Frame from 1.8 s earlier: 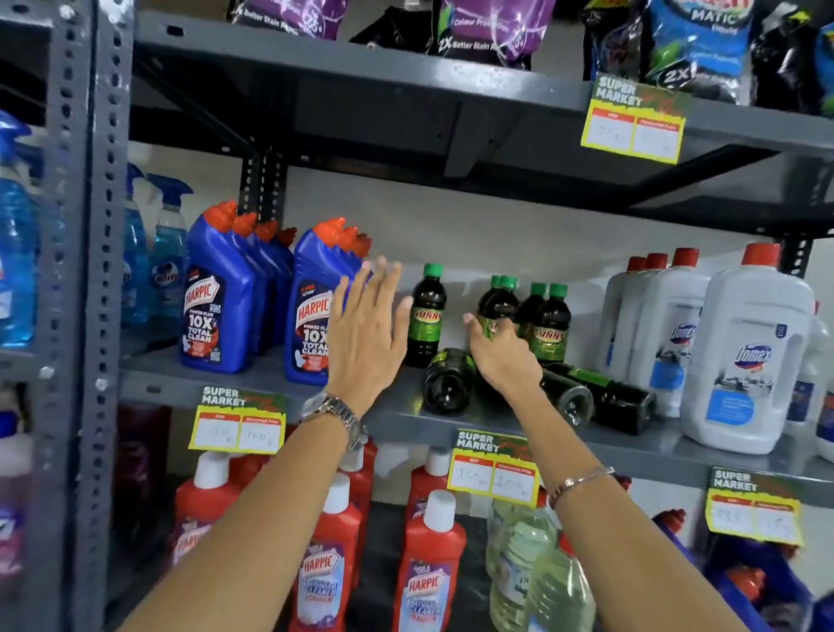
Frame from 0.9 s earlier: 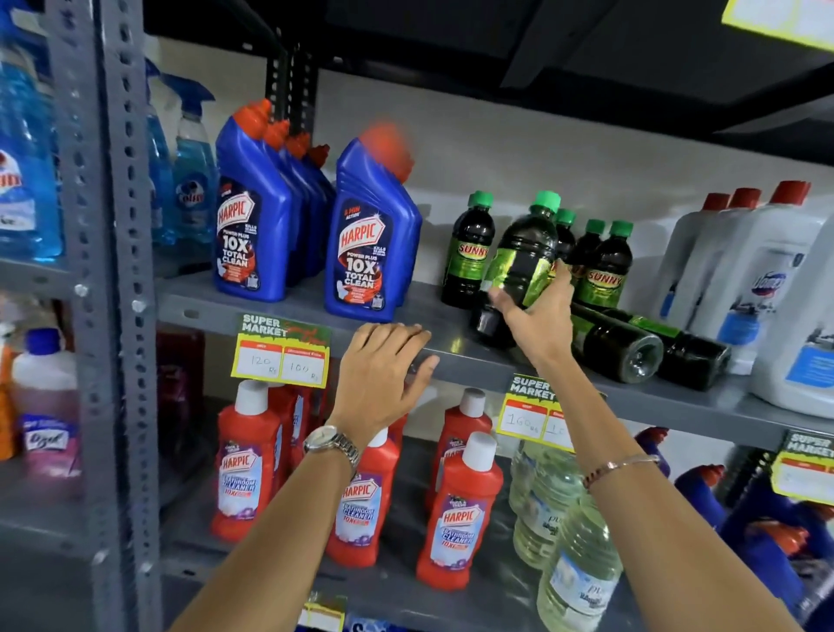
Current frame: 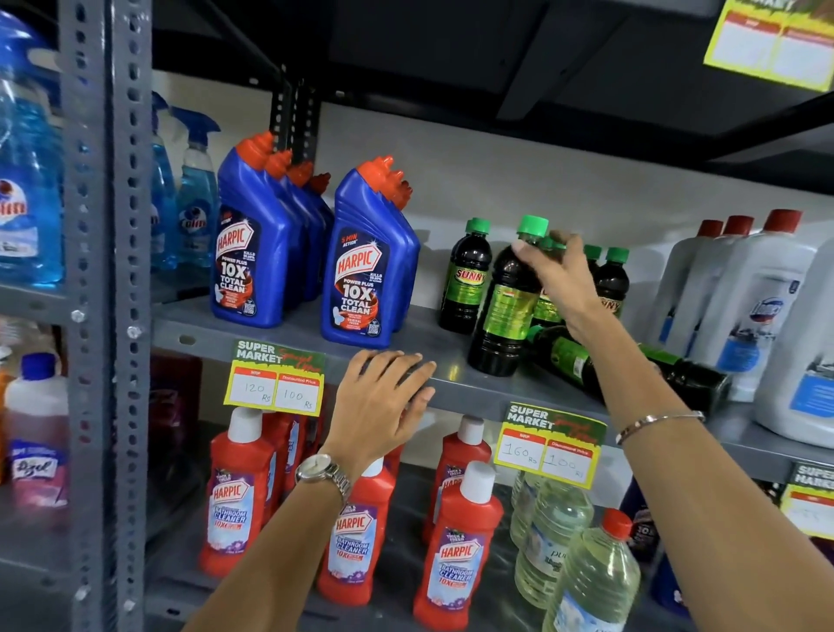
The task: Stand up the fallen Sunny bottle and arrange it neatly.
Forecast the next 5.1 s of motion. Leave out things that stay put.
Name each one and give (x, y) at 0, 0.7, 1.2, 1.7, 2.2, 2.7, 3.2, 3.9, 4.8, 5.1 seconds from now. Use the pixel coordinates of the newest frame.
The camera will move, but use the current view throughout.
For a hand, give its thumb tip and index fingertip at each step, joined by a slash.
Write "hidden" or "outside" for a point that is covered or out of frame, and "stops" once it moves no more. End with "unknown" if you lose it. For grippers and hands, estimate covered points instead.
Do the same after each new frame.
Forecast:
dark Sunny bottle with green cap: (569, 358) (569, 358) (569, 358) (590, 361) (609, 319) (604, 320) (603, 320) (595, 319) stops
dark Sunny bottle with green cap: (680, 377) (680, 377) (680, 377) (680, 377) (680, 377) (680, 377) (680, 377) (680, 377) (671, 377) (697, 352)
left hand: (426, 382)/(425, 361) (426, 383)/(426, 363) (435, 383)/(430, 361) (518, 404)/(511, 384) (519, 401)/(509, 383) (518, 405)/(510, 385) (518, 405)/(509, 384) (516, 407)/(509, 385) (621, 441)/(611, 410) (619, 438)/(610, 408)
right hand: (514, 240)/(548, 234) (510, 255)/(530, 238) (545, 251)/(559, 248) (568, 351)/(595, 334) (579, 320)/(636, 300) (590, 278)/(629, 264) (613, 264)/(622, 253) (607, 280)/(609, 266) (620, 373)/(647, 347) (647, 343)/(677, 318)

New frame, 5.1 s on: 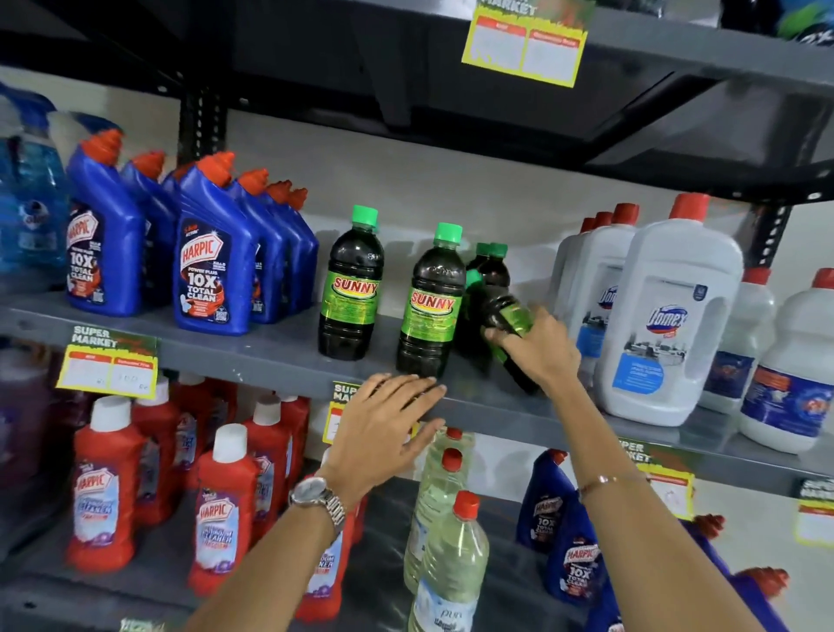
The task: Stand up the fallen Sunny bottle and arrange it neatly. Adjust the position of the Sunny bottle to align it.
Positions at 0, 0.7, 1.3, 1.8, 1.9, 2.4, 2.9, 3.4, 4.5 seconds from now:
dark Sunny bottle with green cap: (352, 287) (352, 287) (352, 287) (352, 287) (352, 287) (352, 287) (352, 287) (352, 287) (336, 281)
dark Sunny bottle with green cap: (507, 331) (523, 325) (524, 325) (524, 323) (522, 324) (526, 321) (515, 316) stops
left hand: (441, 415)/(439, 388) (442, 415)/(438, 387) (443, 415)/(439, 387) (442, 416)/(439, 387) (442, 417)/(439, 388) (436, 374)/(397, 326) (444, 368)/(423, 329) (443, 369)/(419, 332) (343, 337)/(312, 295)
right hand: (487, 327)/(525, 306) (535, 292)/(543, 265) (523, 277)/(552, 265) (526, 288)/(538, 272) (526, 286)/(537, 272) (481, 383)/(510, 343) (477, 371)/(500, 344) (478, 374)/(495, 349) (383, 346)/(436, 327)

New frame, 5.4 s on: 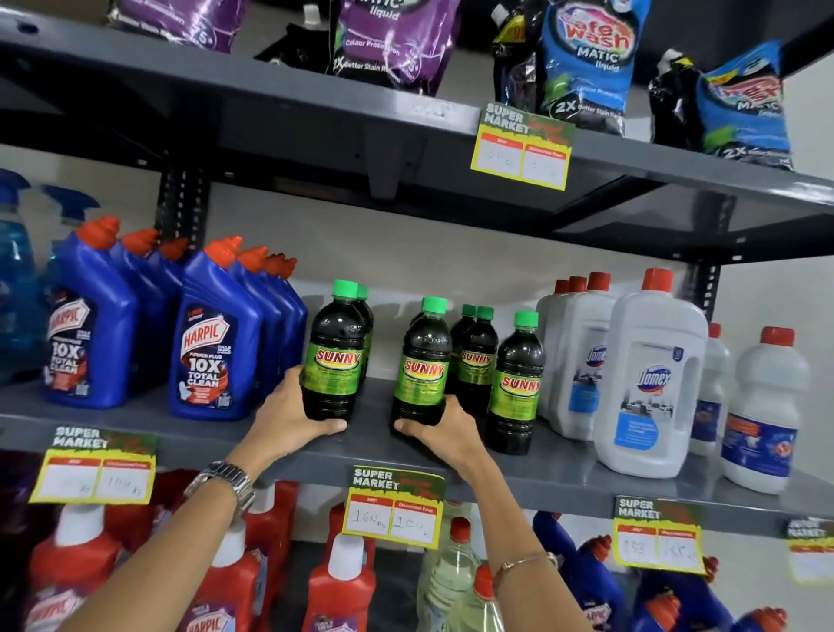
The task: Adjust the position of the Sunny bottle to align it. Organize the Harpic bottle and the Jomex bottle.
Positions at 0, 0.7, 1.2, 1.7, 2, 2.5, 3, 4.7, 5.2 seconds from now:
left hand: (347, 424)/(312, 367) (353, 428)/(321, 369) (355, 429)/(319, 367) (350, 422)/(322, 364) (351, 422)/(321, 364) (336, 413)/(303, 349) (97, 358)/(1, 322) (668, 455)/(596, 393) (670, 458)/(599, 394)
right hand: (396, 422)/(430, 400) (403, 420)/(442, 402) (404, 422)/(444, 402) (409, 409)/(443, 397) (407, 408)/(439, 398) (406, 409)/(456, 392) (216, 395)/(266, 356) (733, 450)/(819, 446) (723, 459)/(782, 453)

